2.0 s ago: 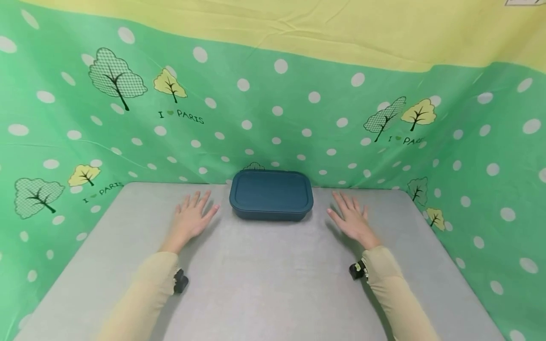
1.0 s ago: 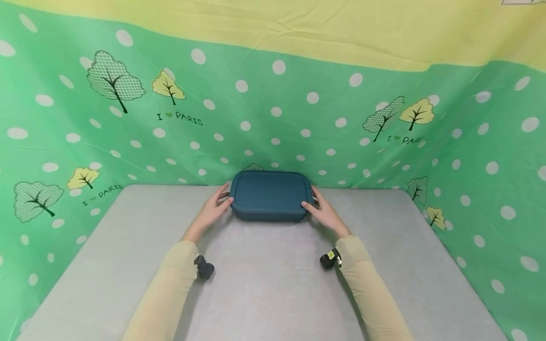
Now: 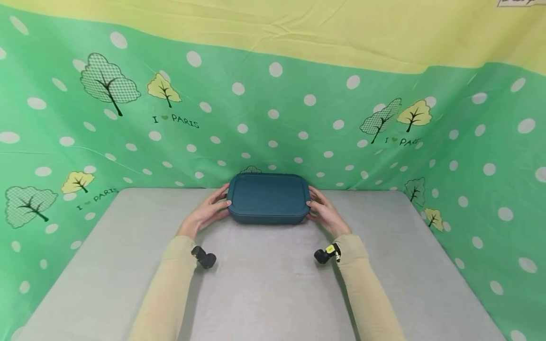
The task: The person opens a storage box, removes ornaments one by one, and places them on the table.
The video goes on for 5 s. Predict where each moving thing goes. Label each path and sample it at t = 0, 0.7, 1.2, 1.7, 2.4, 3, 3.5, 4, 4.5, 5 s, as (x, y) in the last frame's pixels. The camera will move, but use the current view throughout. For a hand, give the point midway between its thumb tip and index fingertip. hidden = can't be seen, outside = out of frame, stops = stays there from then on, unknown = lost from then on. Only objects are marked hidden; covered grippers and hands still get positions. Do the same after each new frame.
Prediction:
dark teal box lid: (269, 194) (269, 193) (269, 187) (277, 190) (294, 191) (320, 192) (338, 193) (354, 199) (361, 207) (358, 211)
left hand: (225, 194) (226, 194) (224, 187) (230, 188) (248, 188) (273, 188) (295, 191) (316, 199) (324, 210) (322, 216)
right hand: (306, 195) (306, 194) (309, 192) (318, 194) (335, 197) (361, 198) (378, 201) (391, 207) (397, 213) (395, 215)

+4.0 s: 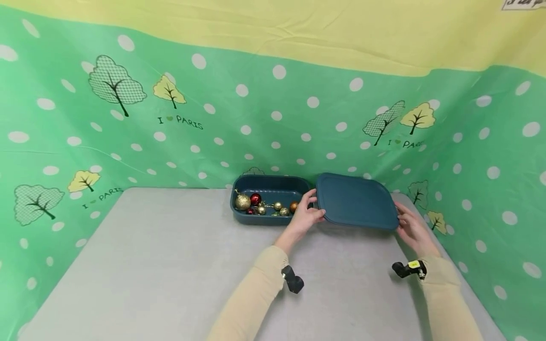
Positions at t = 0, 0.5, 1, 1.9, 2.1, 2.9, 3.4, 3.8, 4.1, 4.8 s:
dark teal box lid: (357, 201) (363, 209) (360, 212) stops
left hand: (319, 201) (326, 211) (324, 218) (325, 222) (327, 223) (318, 230) (295, 230) (271, 229) (249, 222) (219, 209)
right hand: (394, 209) (400, 215) (398, 217) (403, 219) (397, 219) (363, 220) (338, 222) (325, 218) (316, 213) (301, 206)

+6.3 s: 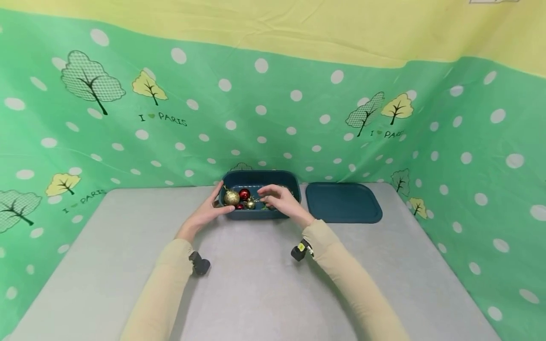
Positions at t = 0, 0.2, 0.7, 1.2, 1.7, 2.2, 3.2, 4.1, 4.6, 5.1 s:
large glittery gold ball ornament: (231, 198) (231, 198) (231, 198) (231, 198) (232, 198) (232, 199) (244, 200) (267, 199) (289, 196) (307, 206)
right hand: (257, 196) (252, 197) (240, 196) (230, 195) (226, 198) (227, 198) (240, 197) (266, 196) (290, 194) (307, 205)

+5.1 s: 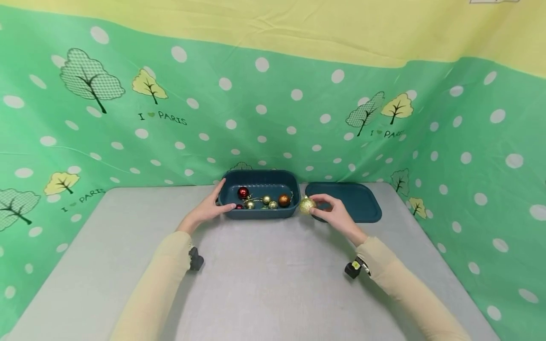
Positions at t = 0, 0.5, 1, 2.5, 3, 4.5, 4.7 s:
large glittery gold ball ornament: (307, 206) (315, 222) stops
right hand: (307, 205) (315, 220) (315, 224) (302, 201) (289, 196) (255, 195) (250, 194)

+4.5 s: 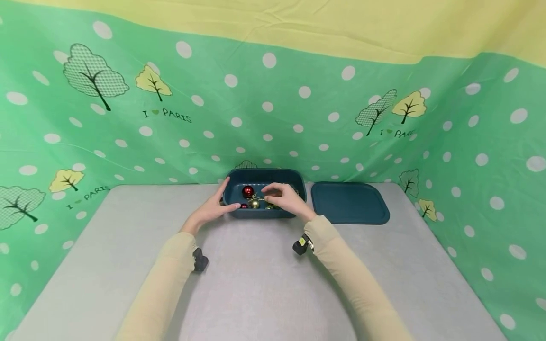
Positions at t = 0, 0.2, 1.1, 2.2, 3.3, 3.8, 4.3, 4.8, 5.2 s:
shiny red ball ornament: (248, 191) (248, 191) (248, 192) (247, 191) (258, 185) (266, 189) (273, 195) (289, 195) (302, 199)
right hand: (260, 195) (255, 194) (243, 186) (242, 190) (254, 184) (261, 188) (269, 195) (286, 195) (300, 198)

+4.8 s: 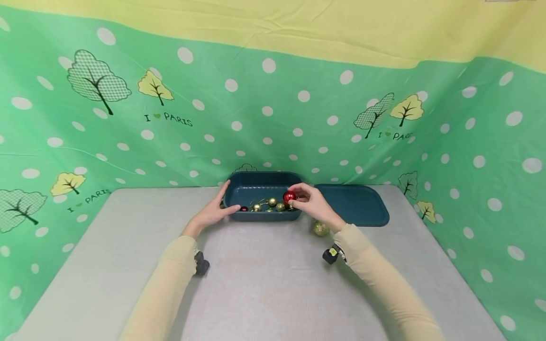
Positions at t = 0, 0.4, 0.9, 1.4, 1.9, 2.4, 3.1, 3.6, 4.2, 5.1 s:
shiny red ball ornament: (289, 197) (302, 200) (321, 204) (336, 213) (335, 225) (335, 227) stops
right hand: (286, 197) (300, 200) (319, 205) (334, 213) (333, 226) (333, 227) (333, 226) (334, 225) (327, 213) (299, 206)

